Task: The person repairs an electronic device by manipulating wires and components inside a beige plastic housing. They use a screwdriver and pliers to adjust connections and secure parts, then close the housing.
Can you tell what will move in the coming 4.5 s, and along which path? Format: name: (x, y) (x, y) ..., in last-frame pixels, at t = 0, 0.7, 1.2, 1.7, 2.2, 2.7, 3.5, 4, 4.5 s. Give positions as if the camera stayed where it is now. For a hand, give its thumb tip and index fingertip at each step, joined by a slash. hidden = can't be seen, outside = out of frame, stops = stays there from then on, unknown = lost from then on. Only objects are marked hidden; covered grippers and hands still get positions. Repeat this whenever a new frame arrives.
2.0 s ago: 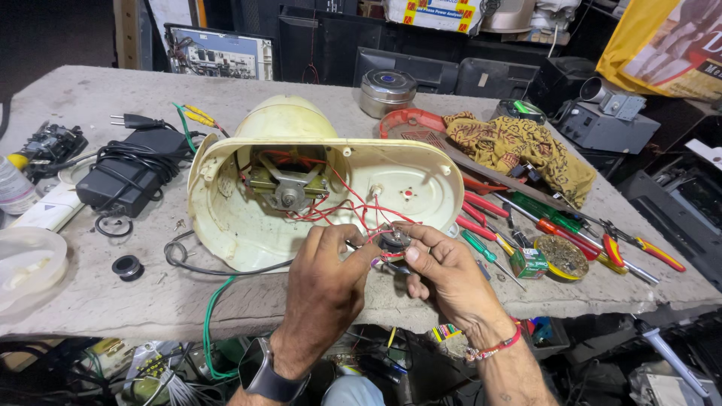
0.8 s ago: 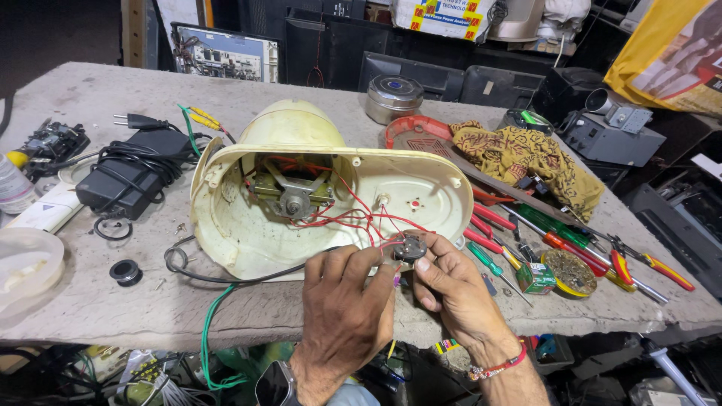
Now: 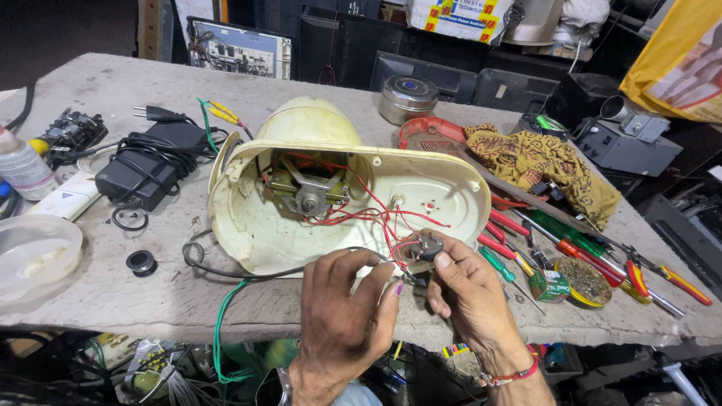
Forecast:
black rotary switch with red wires: (424, 247) (421, 250) (421, 247) (410, 242) (409, 245) (405, 244) (403, 238) (404, 242) (405, 243)
left hand: (394, 291)/(390, 268) (389, 312)/(382, 298) (429, 289)/(409, 272) (420, 258)/(410, 230) (419, 259)/(416, 229) (416, 258)/(413, 225) (402, 240)/(412, 229) (400, 240)/(416, 234) (400, 242)/(413, 236)
right hand: (443, 258)/(424, 243) (426, 268)/(429, 242) (423, 266)/(429, 240) (413, 266)/(418, 237) (438, 244)/(434, 246) (442, 247)/(443, 253) (441, 252)/(439, 260) (426, 251)/(419, 256) (427, 247)/(423, 252)

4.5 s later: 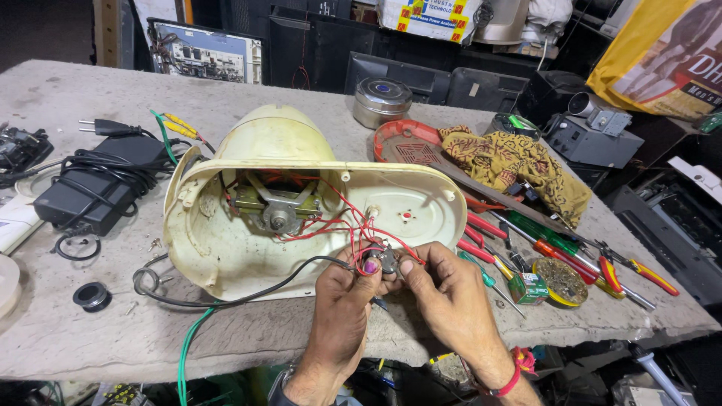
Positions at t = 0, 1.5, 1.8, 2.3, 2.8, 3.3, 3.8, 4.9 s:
small green-handled screwdriver: (489, 281) (489, 281) (489, 281) (489, 281) (489, 281) (489, 281) (485, 269) (450, 237)
left hand: (376, 260)/(390, 253) (384, 265)/(385, 251) (383, 260)/(386, 250) (392, 264)/(388, 245) (394, 264)/(386, 241) (393, 268)/(384, 244) (392, 268)/(385, 241) (393, 264)/(386, 238)
right hand: (406, 264)/(402, 268) (409, 278)/(403, 269) (400, 272)/(400, 266) (410, 263)/(407, 258) (417, 266)/(413, 256) (403, 263)/(406, 252) (497, 268)/(501, 256) (434, 249)/(451, 230)

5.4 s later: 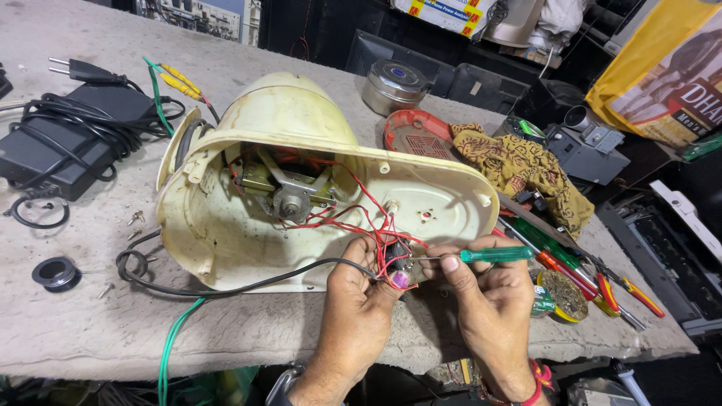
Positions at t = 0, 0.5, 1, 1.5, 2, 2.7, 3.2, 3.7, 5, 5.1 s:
small green-handled screwdriver: (476, 255) (488, 267) (482, 246) (493, 253) (495, 274) (488, 320) (501, 265) (507, 296) (456, 287) (467, 270)
left hand: (411, 270)/(405, 244) (412, 271)/(402, 240) (411, 271)/(402, 243) (412, 270)/(404, 245) (413, 269)/(404, 242) (401, 266)/(405, 243) (402, 265)/(405, 243) (399, 265)/(411, 257) (395, 264)/(403, 244) (403, 270)/(408, 248)
right hand: (452, 261)/(467, 244) (460, 273)/(482, 251) (446, 257)/(463, 238) (450, 262)/(467, 247) (453, 269)/(457, 257) (431, 287)/(463, 295) (447, 265)/(467, 252) (449, 282)/(462, 273) (418, 281)/(421, 275) (430, 268)/(434, 259)

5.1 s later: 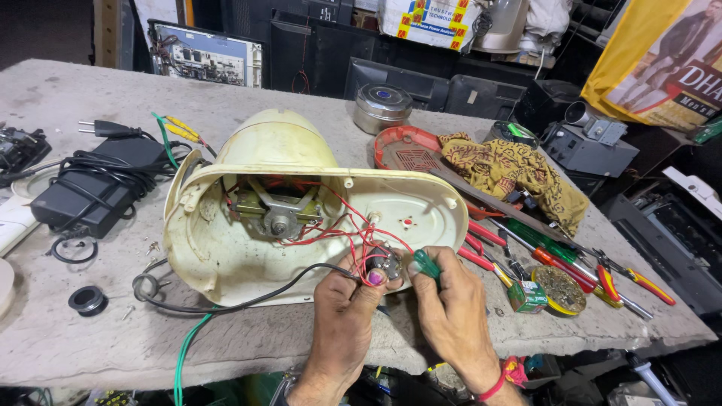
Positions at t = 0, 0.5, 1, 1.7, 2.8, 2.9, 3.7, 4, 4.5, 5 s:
small green-handled screwdriver: (424, 265) (441, 255) (444, 282) (450, 319) (456, 385) (467, 380) (529, 255) (507, 258) stops
long flat metal file: (505, 209) (505, 209) (505, 209) (505, 209) (505, 209) (505, 209) (505, 209) (500, 204) (502, 183) (434, 274)
left hand: (386, 274)/(391, 253) (377, 269)/(387, 254) (376, 267)/(391, 252) (380, 271)/(393, 254) (377, 267)/(392, 266) (373, 268)/(388, 260) (379, 272)/(385, 262) (371, 258)/(389, 265) (377, 257)/(402, 279) (368, 264)/(401, 281)
right hand: (414, 271)/(417, 262) (429, 257)/(435, 251) (433, 280)/(438, 270) (419, 285)/(425, 250) (436, 360)/(434, 347) (445, 370)/(448, 352) (534, 259)/(542, 251) (528, 238)/(533, 231) (543, 214)/(555, 220) (488, 341)/(489, 310)

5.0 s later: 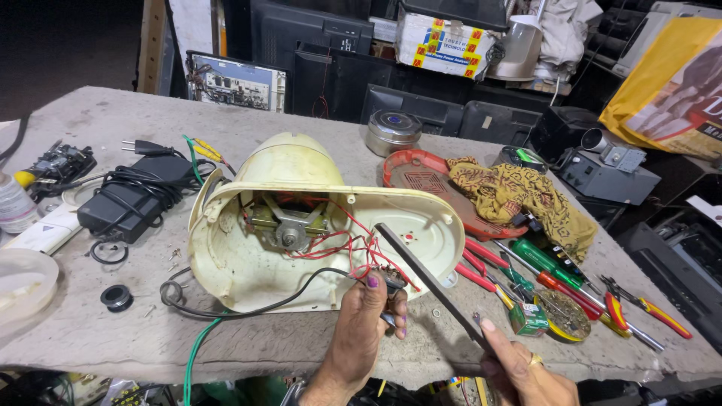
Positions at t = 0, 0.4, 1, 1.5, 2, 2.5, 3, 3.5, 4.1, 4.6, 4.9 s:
long flat metal file: (434, 288) (416, 295) (421, 305) (397, 272) (409, 288) (422, 297) (377, 263) (478, 289) (434, 295) (403, 284) (397, 275)
left hand: (372, 275)/(404, 293) (372, 269)/(395, 297) (381, 277)/(400, 300) (361, 266)/(380, 297) (377, 275)/(396, 303) (379, 281)/(395, 305) (369, 274)/(388, 299) (366, 270)/(397, 301) (382, 286)/(404, 288) (369, 270)/(399, 284) (376, 282)/(406, 275)
right hand: (492, 359)/(490, 327) (484, 365)/(474, 328) (467, 370)/(451, 331) (471, 365)/(463, 330) (475, 365)/(467, 331) (452, 348)/(446, 314) (454, 337)/(444, 300) (520, 372)/(528, 333) (501, 377)/(487, 340) (491, 365)/(473, 330) (486, 361)/(474, 328)

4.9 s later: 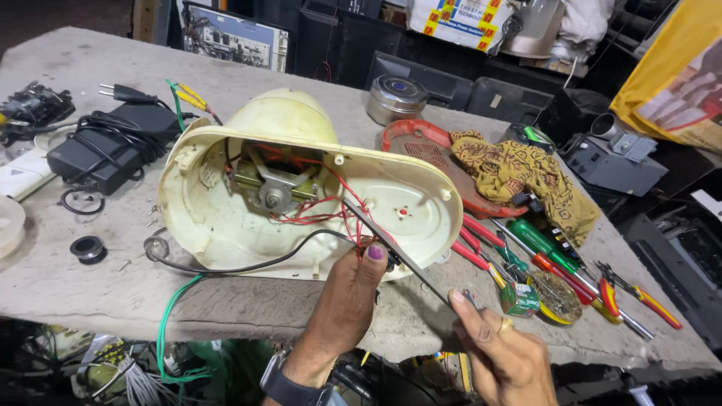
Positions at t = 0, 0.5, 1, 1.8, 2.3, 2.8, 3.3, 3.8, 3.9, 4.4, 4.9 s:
black rotary switch with red wires: (385, 257) (400, 269) (389, 260) (387, 261) (388, 259) (390, 261) (395, 269) (384, 265) (384, 266) (387, 264) (393, 263)
small green-handled screwdriver: (510, 256) (510, 256) (510, 256) (510, 256) (510, 256) (510, 256) (591, 235) (638, 266) (634, 268) stops
long flat metal file: (398, 253) (439, 290) (454, 289) (431, 249) (562, 217) (528, 211) stops
left hand: (377, 255)/(408, 253) (391, 247)/(404, 279) (374, 248)/(396, 280) (377, 250)/(386, 281) (379, 253)/(395, 270) (381, 258)/(397, 280) (382, 262)/(411, 282) (372, 262)/(395, 273) (371, 261)/(395, 273) (375, 261)/(399, 280) (383, 262)/(408, 285)
right hand: (481, 348)/(473, 314) (495, 354)/(482, 315) (512, 359)/(517, 330) (492, 347)/(496, 305) (587, 268)/(590, 242) (547, 256)/(552, 243) (576, 249)/(570, 234) (591, 272)/(607, 272) (590, 270)/(606, 271) (586, 273)/(602, 274) (595, 271)/(609, 271)

